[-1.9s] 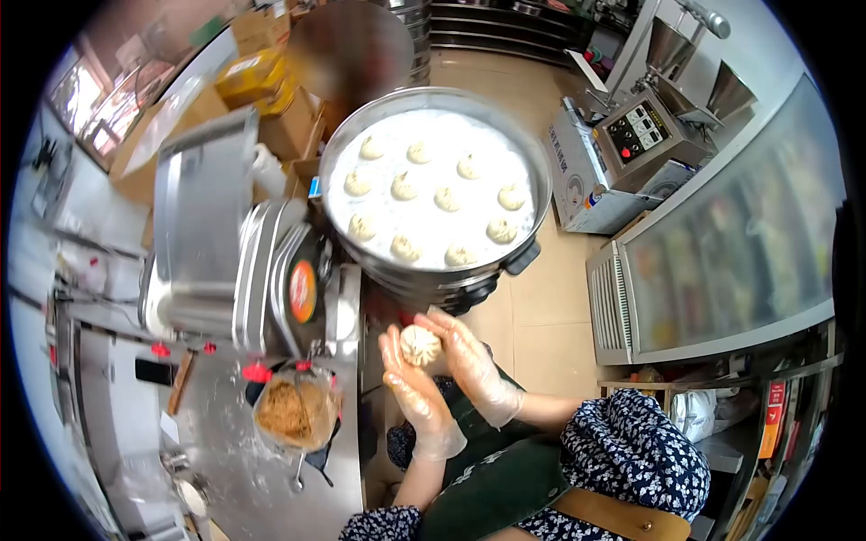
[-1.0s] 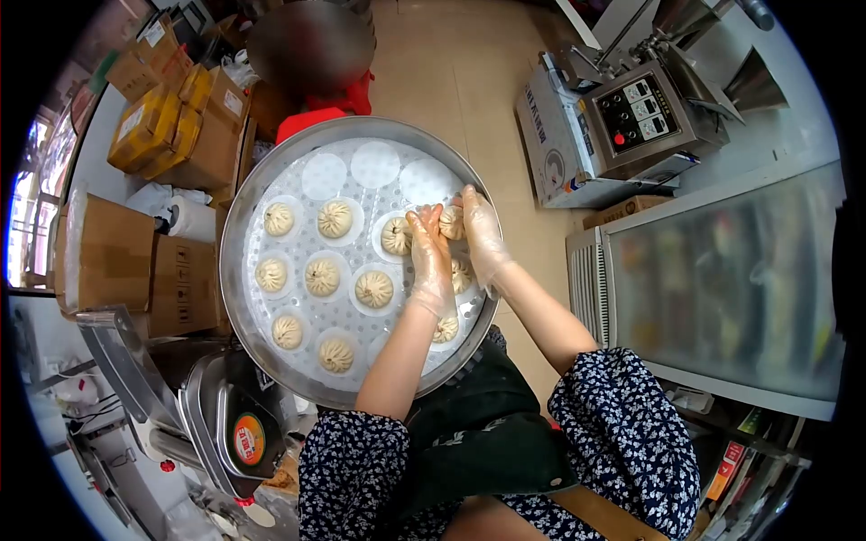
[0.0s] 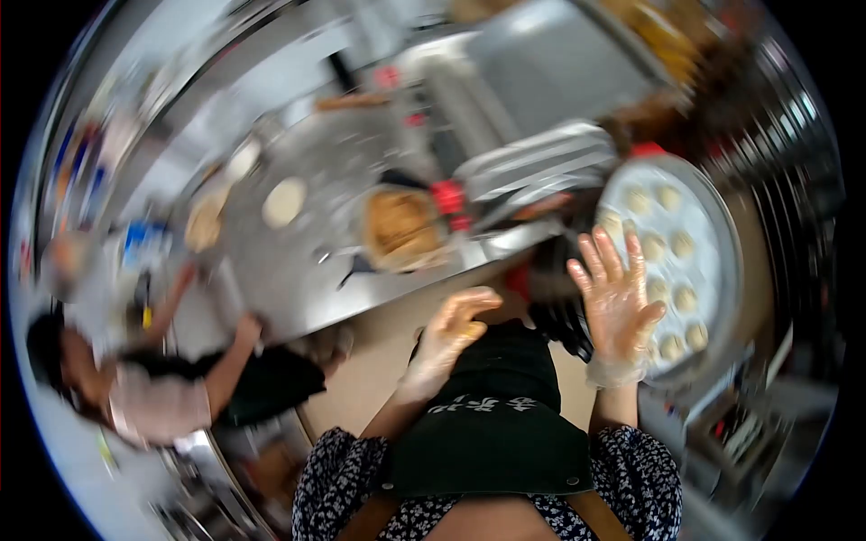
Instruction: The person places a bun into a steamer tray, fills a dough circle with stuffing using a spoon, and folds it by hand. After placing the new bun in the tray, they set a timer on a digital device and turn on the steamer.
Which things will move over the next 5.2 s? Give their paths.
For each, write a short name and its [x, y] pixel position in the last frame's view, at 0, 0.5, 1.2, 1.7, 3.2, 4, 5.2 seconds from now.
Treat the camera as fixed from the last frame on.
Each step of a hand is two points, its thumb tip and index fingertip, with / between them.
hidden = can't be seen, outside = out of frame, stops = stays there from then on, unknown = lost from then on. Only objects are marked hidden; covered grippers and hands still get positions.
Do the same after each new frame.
round dough wrapper: [284, 203] [284, 203] [284, 203] [310, 234] [309, 289] [342, 312] [361, 312]
left hand: [483, 327]/[487, 294] [267, 366]/[311, 311] [301, 255]/[291, 247] [269, 259]/[264, 258] [253, 268]/[263, 250] [298, 283]/[316, 269] [323, 281]/[339, 269]
right hand: [670, 308]/[624, 227] [268, 301]/[240, 289] [280, 208]/[276, 223] [280, 205]/[284, 196] [371, 238]/[374, 229] [422, 298]/[416, 283] [443, 264]/[438, 240]

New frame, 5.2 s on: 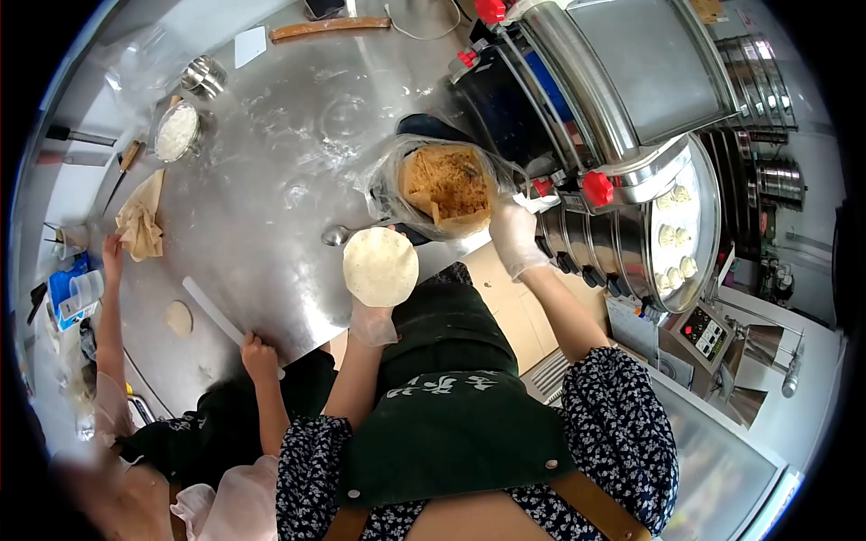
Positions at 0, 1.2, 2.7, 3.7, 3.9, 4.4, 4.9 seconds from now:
round dough wrapper: [380, 266] [376, 249] [372, 207] [367, 211] [365, 214] [369, 225] [373, 234]
left hand: [357, 249]/[376, 229] [350, 237]/[369, 220] [391, 198]/[388, 177] [391, 192]/[388, 199] [389, 195]/[385, 202] [390, 208]/[391, 208] [404, 222]/[406, 208]
right hand: [499, 209]/[490, 182] [482, 225]/[470, 197] [440, 196]/[432, 185] [426, 215]/[423, 206] [427, 210]/[421, 209] [431, 229]/[427, 214] [475, 240]/[462, 216]

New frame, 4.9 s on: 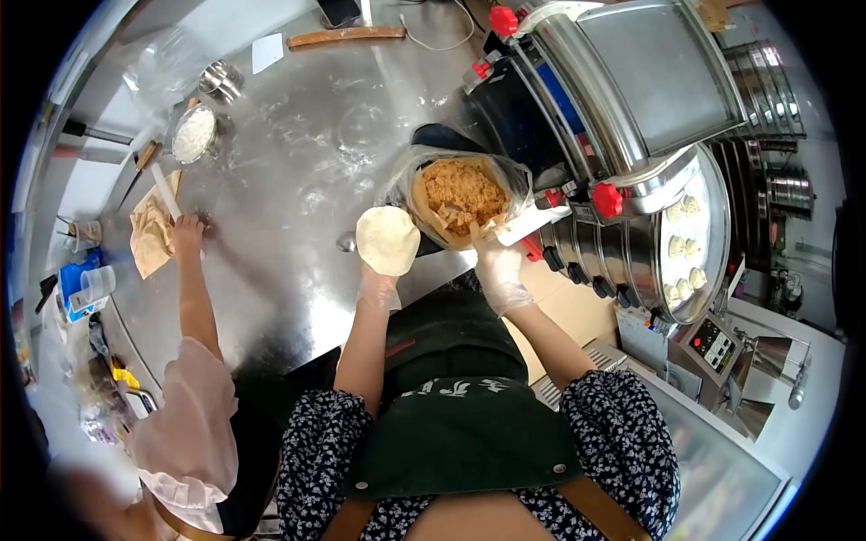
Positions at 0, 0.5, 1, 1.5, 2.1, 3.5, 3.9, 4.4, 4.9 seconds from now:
round dough wrapper: [387, 241] [393, 250] [398, 244] [397, 247] [447, 212] [416, 218] [418, 219] [413, 220] [408, 220]
metal spoon: hidden [491, 223] [480, 220] [462, 234] [489, 202] [442, 228] [430, 211] [449, 206] [432, 222]
left hand: [417, 230]/[420, 217] [415, 238]/[416, 233] [419, 231]/[420, 230] [421, 238]/[419, 239] [470, 201]/[476, 185] [392, 179]/[426, 173] [404, 188]/[438, 179] [448, 214]/[446, 192] [410, 193]/[421, 190]
right hand: [487, 249]/[475, 225] [501, 240]/[493, 215] [498, 245]/[487, 228] [474, 238]/[461, 234] [498, 237]/[495, 212] [483, 270]/[468, 245] [484, 261]/[461, 228] [472, 267]/[468, 237] [490, 268]/[467, 236]

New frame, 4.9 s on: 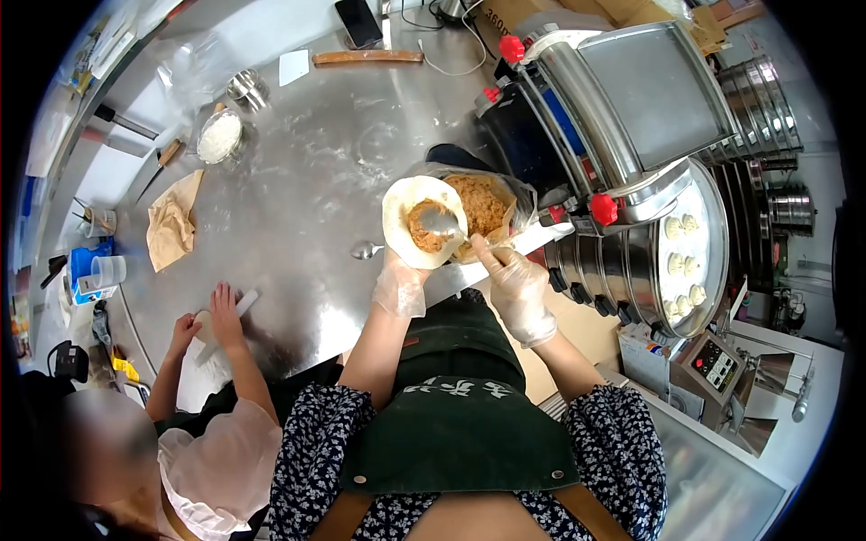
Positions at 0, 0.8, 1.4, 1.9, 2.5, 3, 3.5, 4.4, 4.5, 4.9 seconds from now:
round dough wrapper: [424, 222] [416, 219] [416, 220] [389, 242] [408, 236] [439, 222] [422, 226] [432, 218] [428, 217] [421, 215]
metal spoon: [445, 226] [435, 233] [432, 223] [458, 226] [481, 229] [470, 224] [451, 222] [447, 216] [463, 220] [437, 233]
left hand: [427, 198]/[436, 196] [457, 215]/[422, 184] [387, 188]/[426, 191] [414, 230]/[400, 215] [391, 212]/[412, 211] [467, 221]/[456, 195] [459, 227]/[436, 195] [464, 225]/[443, 183] [447, 210]/[437, 180] [442, 203]/[430, 187]
right hand: [497, 271]/[476, 239] [492, 275]/[470, 246] [485, 267]/[465, 238] [491, 272]/[487, 265] [498, 257]/[492, 246] [491, 273]/[485, 248] [484, 265]/[475, 239] [486, 270]/[471, 238] [486, 268]/[477, 238] [482, 268]/[462, 245]

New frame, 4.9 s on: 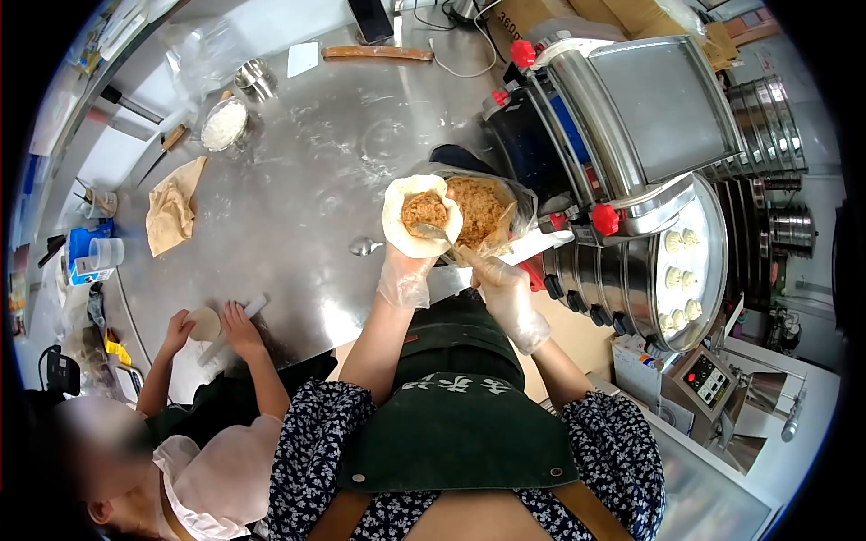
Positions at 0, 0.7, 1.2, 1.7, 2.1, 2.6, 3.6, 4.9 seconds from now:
round dough wrapper: [422, 215] [379, 245] [371, 255] [368, 259] [355, 265] [341, 284] [361, 296] [378, 285]
metal spoon: [437, 234] [471, 210] [471, 233] [462, 223] stops
left hand: [444, 205]/[433, 187] [352, 217]/[374, 216] [344, 230]/[366, 217] [408, 251]/[360, 213] [389, 250]/[345, 221] [400, 279]/[336, 245] [364, 299]/[353, 241] [396, 285]/[389, 255]
right hand: [480, 272]/[462, 248] [502, 216]/[492, 213] [483, 215]/[477, 196] [421, 269]/[421, 257] [410, 271]/[411, 263] [397, 283]/[394, 261] [418, 293]/[400, 274] [428, 291]/[408, 271]

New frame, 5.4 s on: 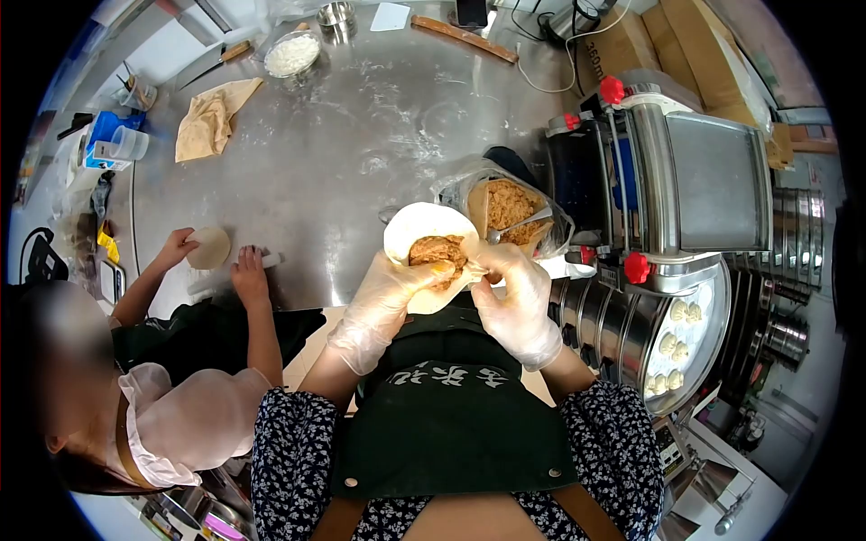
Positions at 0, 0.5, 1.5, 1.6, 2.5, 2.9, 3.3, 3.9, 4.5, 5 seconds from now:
round dough wrapper: [432, 254] [431, 249] [436, 248] [435, 249] [440, 263] [434, 258] [410, 258] [418, 258] [430, 263] [427, 257]
left hand: [452, 269]/[444, 231] [450, 264]/[440, 227] [456, 258]/[462, 228] [456, 259]/[463, 230] [452, 261]/[461, 241] [431, 288]/[438, 225] [413, 251]/[415, 215] [433, 261]/[430, 224] [441, 271]/[453, 239] [436, 246]/[430, 213]
right hand: [473, 276]/[475, 247] [468, 271]/[471, 246] [467, 266]/[462, 228] [467, 270]/[461, 239] [463, 276]/[464, 243] [468, 271]/[468, 250] [450, 275]/[449, 255] [448, 279]/[455, 258] [451, 287]/[457, 264] [456, 275]/[460, 255]

